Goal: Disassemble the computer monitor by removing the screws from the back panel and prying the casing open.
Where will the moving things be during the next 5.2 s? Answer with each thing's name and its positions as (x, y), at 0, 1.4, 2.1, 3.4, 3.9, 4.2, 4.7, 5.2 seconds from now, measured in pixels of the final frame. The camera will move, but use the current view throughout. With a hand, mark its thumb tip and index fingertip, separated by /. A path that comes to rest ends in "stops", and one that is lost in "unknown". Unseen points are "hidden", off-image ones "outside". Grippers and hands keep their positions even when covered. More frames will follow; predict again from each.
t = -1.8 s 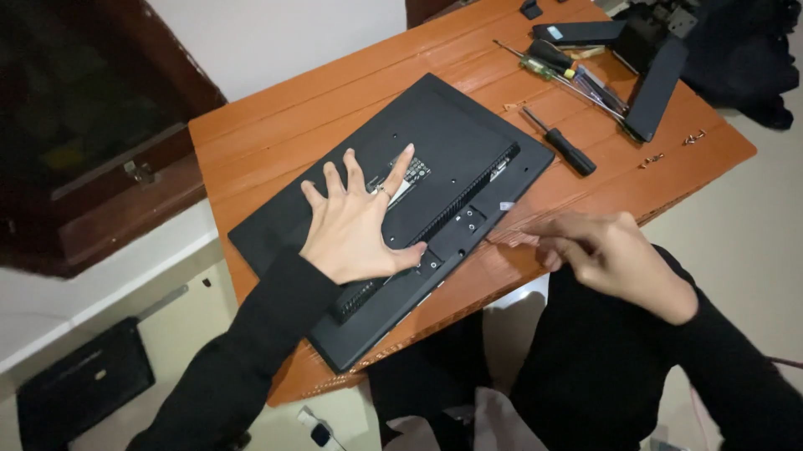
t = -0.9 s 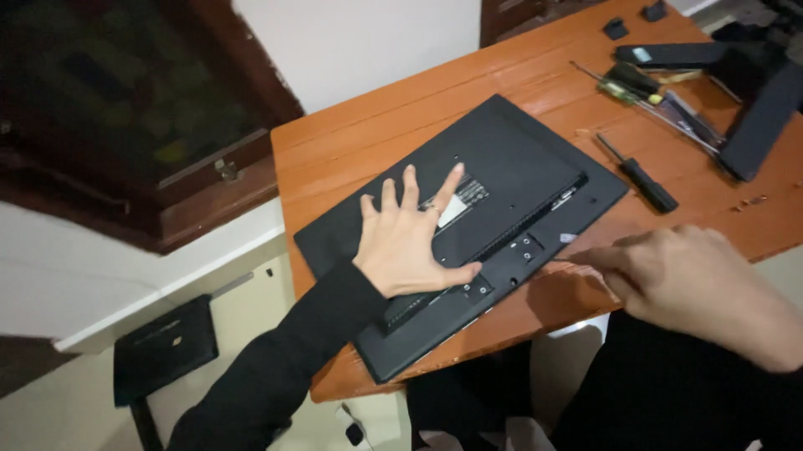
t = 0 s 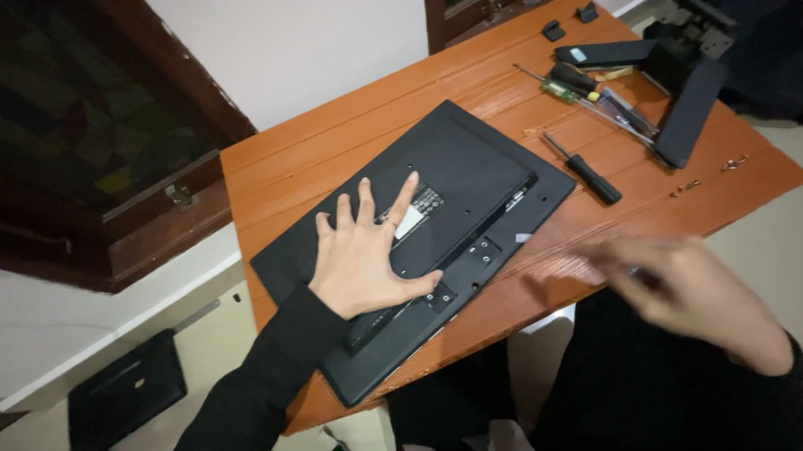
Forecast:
flathead screwdriver with clear purple handle: (607, 263) (583, 253) (587, 237) (573, 248) (568, 253) (563, 239) (562, 233) (582, 209)
left hand: (440, 277)/(415, 174) (448, 278)/(379, 188) (447, 280)/(381, 189) (444, 282)/(380, 190) (444, 279)/(384, 188) (441, 276)/(380, 185) (432, 277)/(371, 187) (435, 278)/(368, 188)
right hand: (603, 270)/(571, 258) (581, 258)/(566, 241) (568, 237)/(572, 239) (569, 244)/(564, 249) (568, 250)/(565, 255) (559, 230)/(556, 241) (547, 249)/(527, 235) (578, 216)/(570, 195)

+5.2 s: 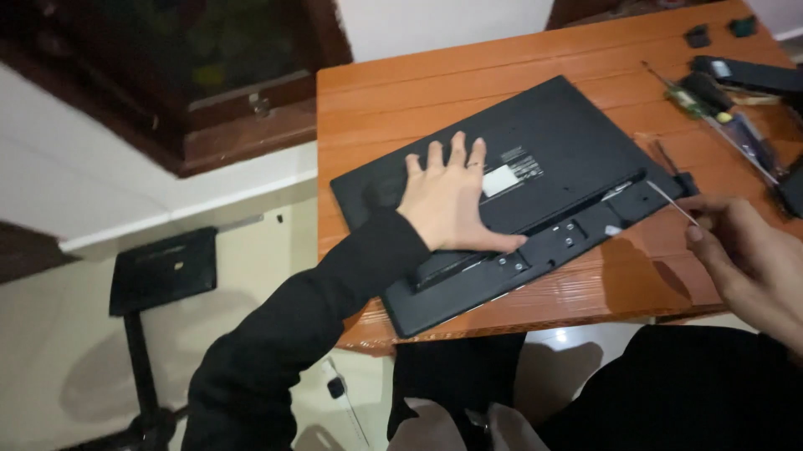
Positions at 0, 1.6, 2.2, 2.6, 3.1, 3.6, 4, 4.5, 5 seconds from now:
black Acer monitor: (499, 203) (505, 178) (505, 165) (517, 181) (552, 176) (619, 161) (610, 159) (546, 183) (541, 188)
flathead screwdriver with clear purple handle: (698, 224) (738, 228) (699, 226) (754, 220) (782, 272) (719, 378) (704, 367) (689, 373) (707, 338)
left hand: (522, 247)/(478, 140) (569, 415)/(580, 435) (421, 267)/(352, 178) (448, 310)/(389, 222) (474, 335)/(463, 252) (592, 275)/(612, 187) (619, 272)/(656, 220) (535, 49)/(528, 37) (509, 34)/(506, 64)
right hand: (692, 230)/(688, 206) (732, 228)/(737, 199) (690, 245)/(676, 200) (734, 219)/(736, 188) (781, 281)/(770, 263) (697, 370)/(718, 393) (694, 361)/(714, 396) (671, 361)/(678, 382) (700, 338)/(730, 370)

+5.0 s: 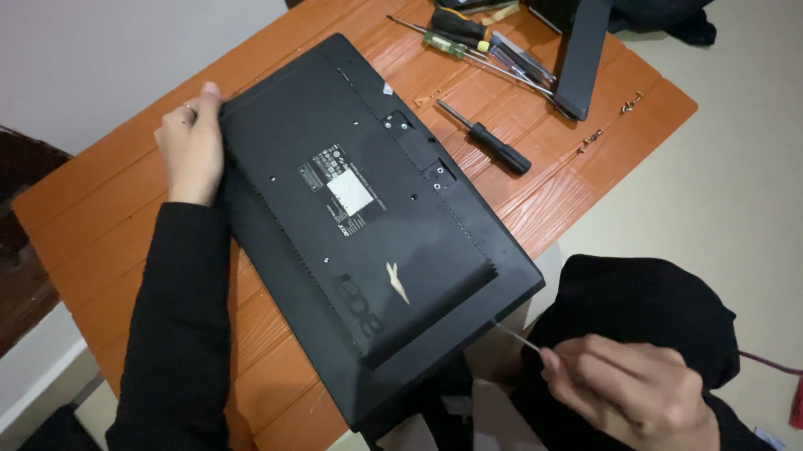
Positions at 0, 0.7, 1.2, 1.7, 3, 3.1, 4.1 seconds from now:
left hand: (208, 87)/(235, 115) (202, 85)/(239, 107) (193, 84)/(237, 100) stops
right hand: (540, 362)/(576, 383) (518, 360)/(534, 354) (516, 357)/(535, 361) (521, 368)/(537, 363) (535, 379)/(521, 357) (537, 379)/(520, 357) (542, 377)/(529, 368)

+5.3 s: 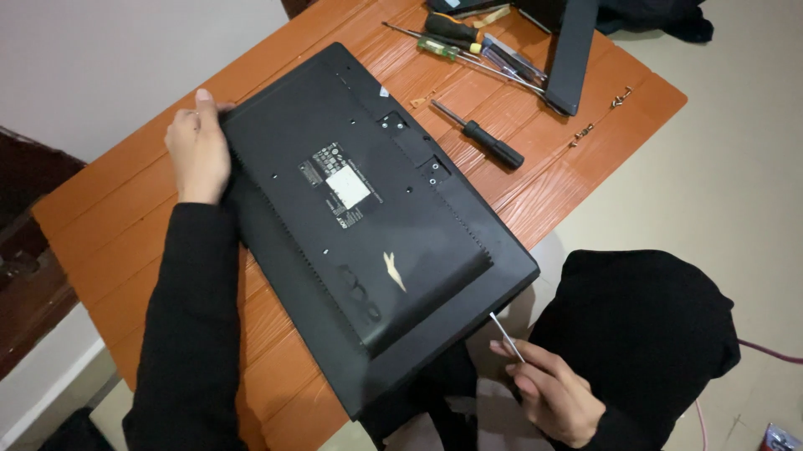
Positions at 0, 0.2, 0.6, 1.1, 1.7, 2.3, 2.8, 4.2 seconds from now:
black Acer monitor: (359, 210) (359, 205) (363, 201) (371, 200) (385, 197) (372, 199) (371, 196) (362, 195)
flathead screwdriver with clear purple handle: (522, 360) (516, 356) (525, 349) (535, 309) (550, 318) (524, 349) (513, 339) (573, 206)
left hand: (196, 92)/(236, 108) (192, 89)/(233, 104) (195, 88)/(234, 106) (196, 94)/(229, 111) (201, 102)/(225, 142) (191, 97)/(230, 118) (189, 95)/(232, 113) (179, 89)/(221, 104)
right hand: (516, 380)/(507, 364) (511, 371)/(502, 361) (508, 346)/(504, 347) (514, 303)/(521, 330) (542, 302)/(552, 340) (528, 363)/(517, 358) (506, 360)/(503, 348) (563, 218)/(546, 217)

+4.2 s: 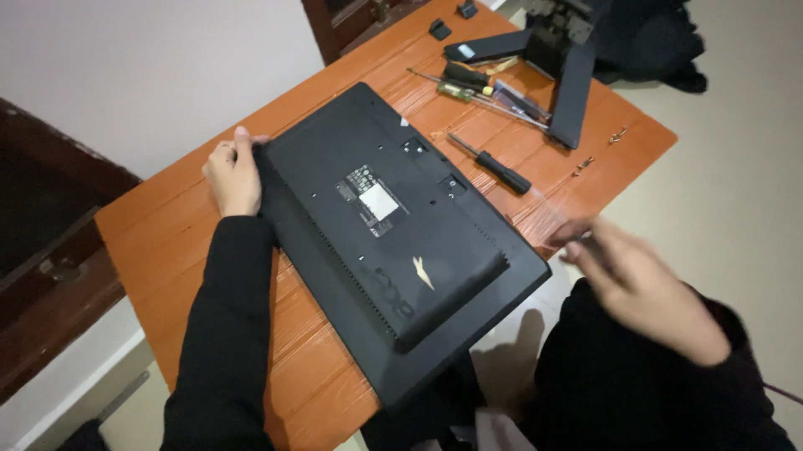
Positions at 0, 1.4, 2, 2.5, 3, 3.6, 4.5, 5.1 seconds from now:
black Acer monitor: (385, 225) (314, 248) (312, 245) (318, 246) (316, 247) (319, 242) (307, 250) (304, 253)
flathead screwdriver with clear purple handle: (580, 239) (458, 309) (458, 304) (473, 302) (669, 108) (602, 112) (625, 109) (489, 179)
left hand: (237, 130)/(268, 143) (337, 221)/(251, 167) (327, 215)/(266, 169) (292, 194)/(265, 172) (288, 195)/(259, 165) (295, 192)/(268, 160) (289, 200)/(263, 170) (290, 207)/(257, 174)
right hand: (571, 250)/(556, 249) (459, 320)/(445, 322) (458, 317)/(446, 323) (461, 316)/(440, 307) (648, 113)/(638, 122) (595, 105)/(586, 80) (610, 101)/(613, 86) (507, 177)/(503, 169)

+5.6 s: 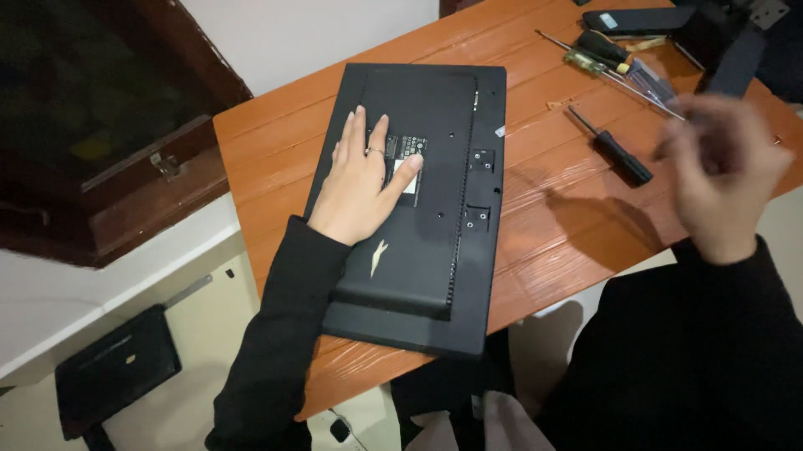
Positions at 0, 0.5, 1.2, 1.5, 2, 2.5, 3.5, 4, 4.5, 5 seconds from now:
flathead screwdriver with clear purple handle: (693, 125) (560, 261) (705, 173) (666, 175) (608, 178) (567, 255) (563, 252) stops
left hand: (414, 157)/(380, 116) (416, 153)/(383, 115) (411, 151)/(392, 117) (403, 148)/(391, 118) (401, 140)/(382, 109) (412, 140)/(389, 111) (411, 140)/(387, 109) (404, 139)/(380, 109) (394, 132)/(379, 109) (390, 118)/(377, 107)
right hand: (658, 121)/(669, 108) (554, 268)/(548, 264) (684, 190)/(679, 169) (707, 192)/(700, 191) (614, 195)/(604, 169) (590, 262)/(553, 248) (597, 268)/(555, 250) (573, 256)/(544, 245) (582, 255)/(544, 248) (554, 255)/(545, 246)

